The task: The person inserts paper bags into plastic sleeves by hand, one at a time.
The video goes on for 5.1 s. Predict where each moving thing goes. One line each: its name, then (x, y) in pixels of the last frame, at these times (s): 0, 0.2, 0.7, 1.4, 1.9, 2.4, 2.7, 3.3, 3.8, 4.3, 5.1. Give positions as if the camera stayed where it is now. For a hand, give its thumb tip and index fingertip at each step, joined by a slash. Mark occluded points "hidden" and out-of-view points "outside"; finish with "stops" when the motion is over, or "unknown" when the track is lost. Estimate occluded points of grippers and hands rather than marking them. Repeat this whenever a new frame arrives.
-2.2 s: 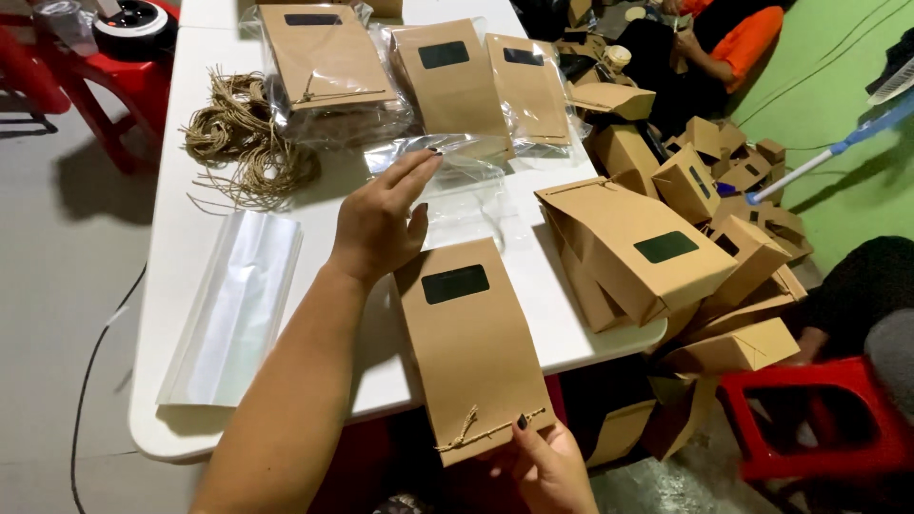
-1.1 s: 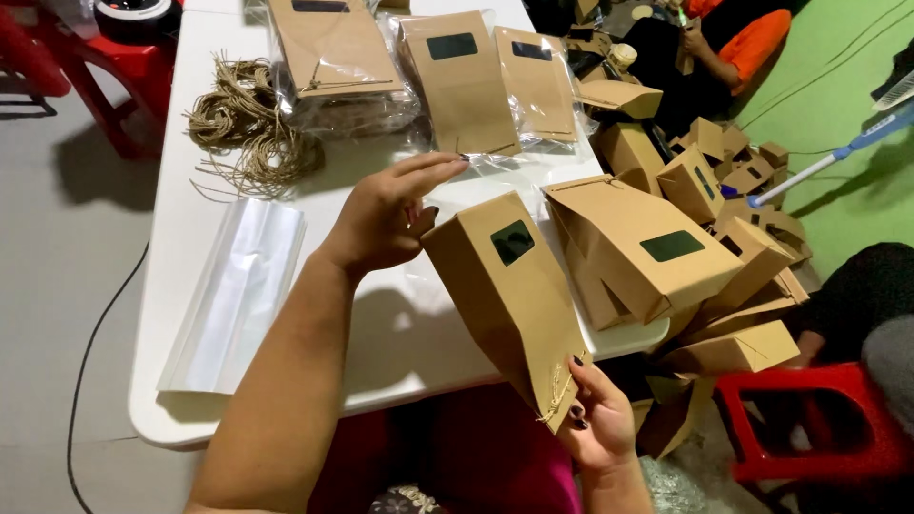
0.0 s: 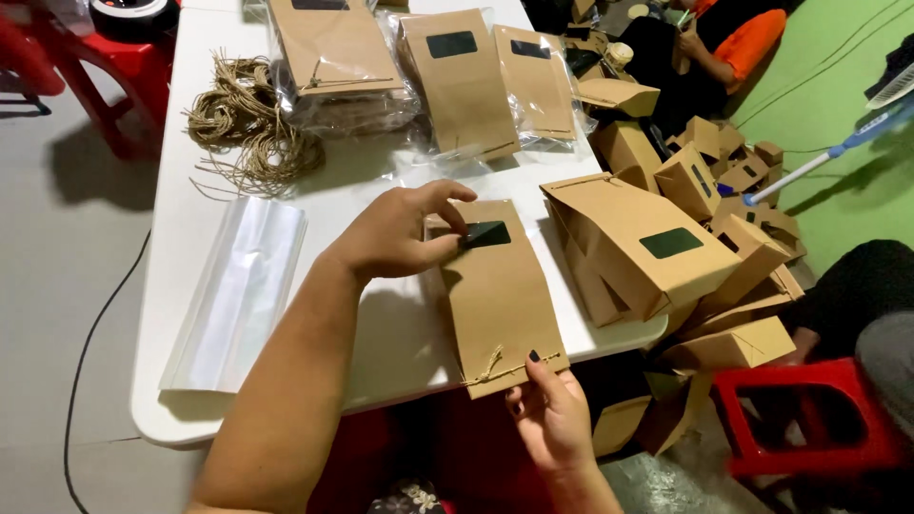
brown paper bag with window and twine: (497, 293) (495, 298) (484, 303) (491, 300) (490, 301) (475, 295) (477, 298) (478, 291) (472, 287) (466, 265) (484, 250)
clear plastic sleeve: (450, 193) (446, 196) (438, 194) (451, 196) (456, 198) (460, 199) (473, 200) (478, 204) (470, 221) (464, 225) (481, 218)
left hand: (451, 242)/(473, 205) (449, 230)/(465, 210) (451, 227)/(434, 238) (462, 233)/(444, 234) (463, 240)/(447, 236) (430, 211)/(388, 254) (450, 220)/(428, 219) (469, 226)/(412, 211) (450, 243)/(424, 241) (460, 228)/(422, 216) (473, 254)/(446, 236)
right hand: (526, 362)/(535, 362) (521, 366)/(523, 356) (515, 368)/(514, 352) (525, 442)/(529, 461) (497, 275)/(534, 215) (495, 275)/(529, 225) (496, 276)/(520, 234) (502, 268)/(525, 242) (507, 283)/(525, 235) (507, 284)/(522, 236) (523, 275)/(542, 234)

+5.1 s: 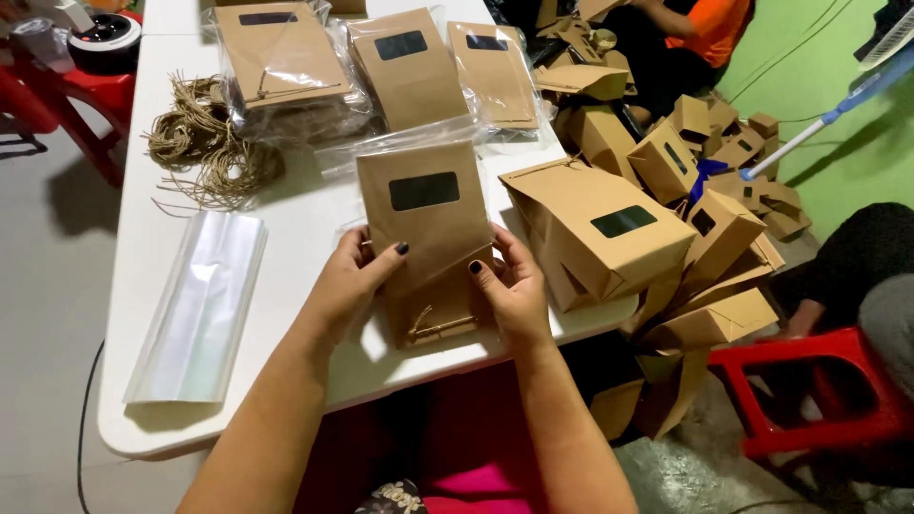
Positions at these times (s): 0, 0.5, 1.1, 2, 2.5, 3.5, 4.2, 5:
brown paper bag with window and twine: (430, 243) (406, 209) (412, 212) (405, 209) (385, 204) (411, 200) (413, 193) (421, 187)
clear plastic sleeve: (424, 211) (396, 190) (401, 194) (397, 196) (372, 190) (405, 186) (410, 185) (419, 182)
left hand: (414, 248)/(395, 233) (394, 239)/(376, 231) (416, 284)/(382, 245) (400, 237)/(385, 233) (377, 225)/(368, 223) (397, 245)/(384, 225) (399, 241)/(383, 224) (383, 236)/(377, 224)
right hand: (471, 264)/(489, 222) (465, 270)/(487, 222) (472, 270)/(488, 222) (467, 269)/(486, 219) (462, 267)/(474, 227) (495, 251)/(491, 239) (474, 261)/(495, 237) (488, 260)/(500, 247)

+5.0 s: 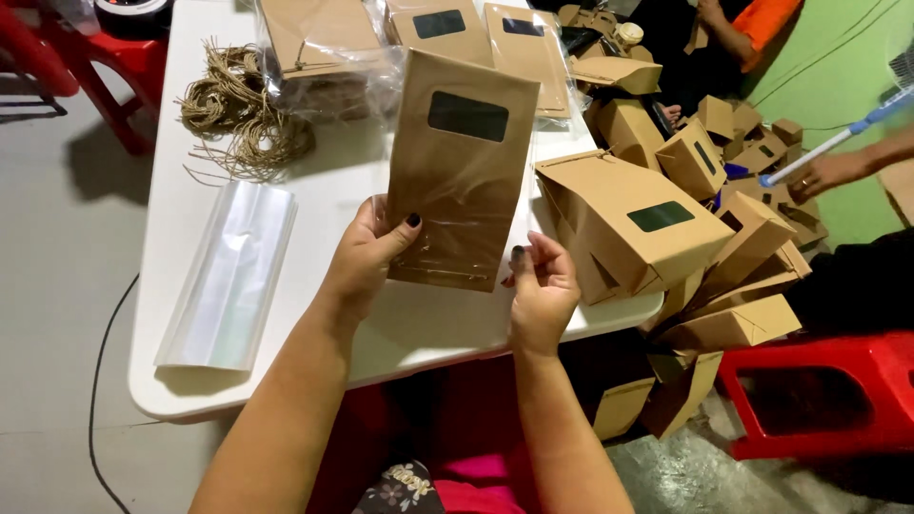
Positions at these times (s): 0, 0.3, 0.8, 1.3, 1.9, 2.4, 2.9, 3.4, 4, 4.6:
brown paper bag with window and twine: (458, 171) (452, 165) (449, 155) (444, 179) (420, 209) (415, 214) (408, 215) (427, 213) (420, 211) (415, 223)
clear plastic sleeve: (456, 166) (449, 160) (445, 149) (439, 172) (414, 198) (412, 203) (406, 205) (425, 207) (418, 206) (412, 215)
left hand: (417, 218)/(411, 206) (418, 214)/(411, 202) (431, 218)/(417, 200) (409, 295)/(359, 228) (428, 276)/(422, 256) (468, 268)/(472, 217) (470, 233)/(473, 233) (496, 264)/(495, 266) (455, 298)/(457, 276) (408, 310)/(399, 268)
right hand: (518, 250)/(531, 237) (543, 248)/(532, 241) (503, 258)/(496, 243) (515, 252)/(513, 242) (488, 266)/(491, 238) (486, 273)/(510, 220) (482, 275)/(506, 221) (490, 265)/(492, 237) (487, 262)/(493, 250) (488, 275)/(491, 278)

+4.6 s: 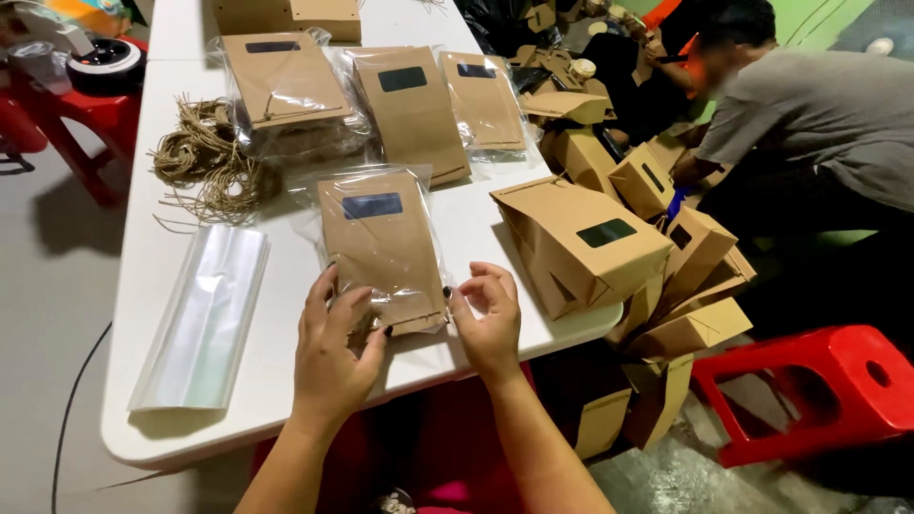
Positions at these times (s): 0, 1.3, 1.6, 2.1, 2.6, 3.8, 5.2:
brown paper bag with window and twine: (381, 251) (396, 313) (395, 307) (386, 301) (389, 301) (411, 316) (416, 282)
clear plastic sleeve: (378, 244) (393, 296) (394, 294) (384, 292) (384, 292) (414, 327) (426, 312)
left hand: (380, 334)/(369, 295) (344, 385)/(339, 378) (359, 380)/(339, 346) (337, 385)/(328, 356) (343, 390)/(322, 362) (460, 440)/(479, 405) (370, 372)/(366, 328)
right hand: (454, 295)/(457, 298) (456, 382)/(469, 357) (427, 410)/(447, 341) (437, 388)/(448, 339) (446, 384)/(465, 370) (455, 383)/(481, 349) (529, 427)/(523, 416)

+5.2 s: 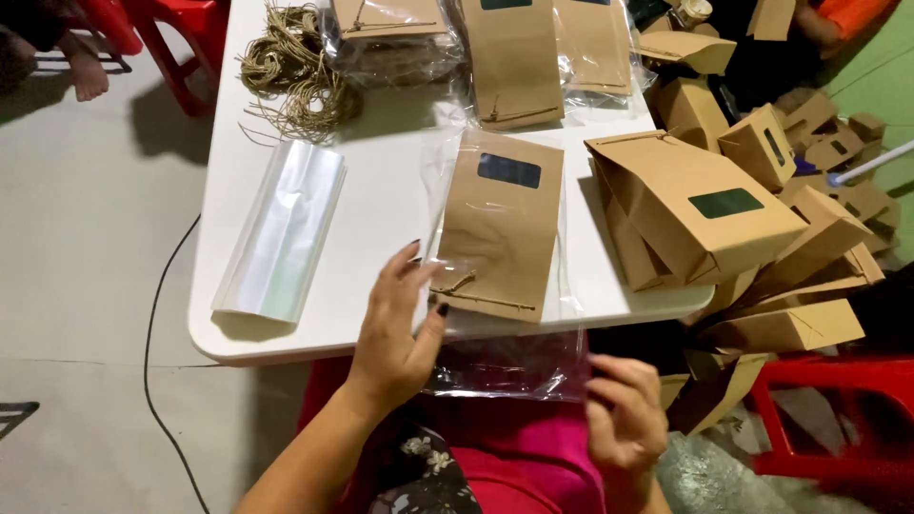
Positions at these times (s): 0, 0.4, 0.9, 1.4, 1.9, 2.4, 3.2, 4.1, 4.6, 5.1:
brown paper bag with window and twine: (498, 226) (506, 228) (531, 272) (496, 302) (460, 253) (508, 276) (484, 195) (453, 252) (450, 258) (445, 262)
clear plastic sleeve: (503, 260) (500, 255) (536, 286) (502, 310) (511, 244) (551, 252) (483, 174) (457, 227) (452, 232) (447, 232)
left hand: (438, 311)/(439, 266) (466, 309)/(452, 274) (410, 304)/(376, 247) (423, 310)/(411, 262) (373, 294)/(374, 283) (372, 334)/(342, 271) (447, 76)/(449, 85) (439, 133)/(443, 138) (411, 100)/(412, 110) (389, 78)/(400, 91)
right hand: (593, 396)/(589, 384) (540, 301)/(552, 264) (615, 339)/(624, 304) (605, 351)/(616, 308) (570, 374)/(555, 332) (608, 275)/(610, 243) (539, 83)/(531, 93) (548, 79)/(538, 88) stops

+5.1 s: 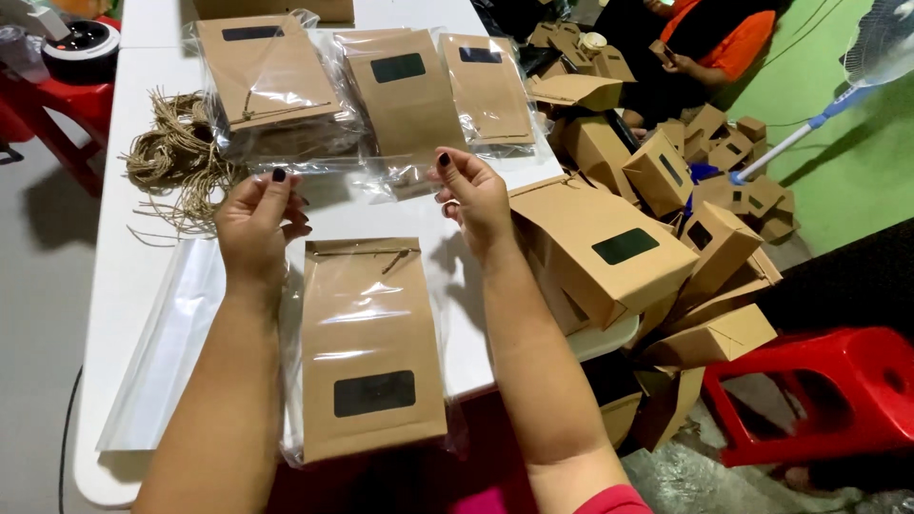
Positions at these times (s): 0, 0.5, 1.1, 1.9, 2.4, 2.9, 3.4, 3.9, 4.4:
brown paper bag with window and twine: (371, 347) (375, 336) (379, 336) (385, 336) (386, 334) (387, 332) (412, 323) (407, 287) (404, 302)
clear plastic sleeve: (368, 316) (372, 310) (376, 312) (382, 312) (383, 310) (383, 303) (406, 296) (403, 265) (396, 280)
left hand: (282, 174)/(297, 184) (254, 169)/(267, 183) (255, 168)/(283, 192) (285, 178)/(289, 188) (280, 175)/(287, 186) (274, 174)/(287, 183) (355, 217)/(356, 218) (335, 191)/(336, 198) (327, 200)/(327, 213)
right hand: (442, 155)/(438, 153) (438, 162)/(435, 162) (441, 156)/(434, 166) (448, 151)/(432, 167) (442, 157)/(434, 170) (447, 152)/(437, 159) (459, 148)/(457, 162) (427, 172)/(429, 179) (438, 168)/(435, 177)

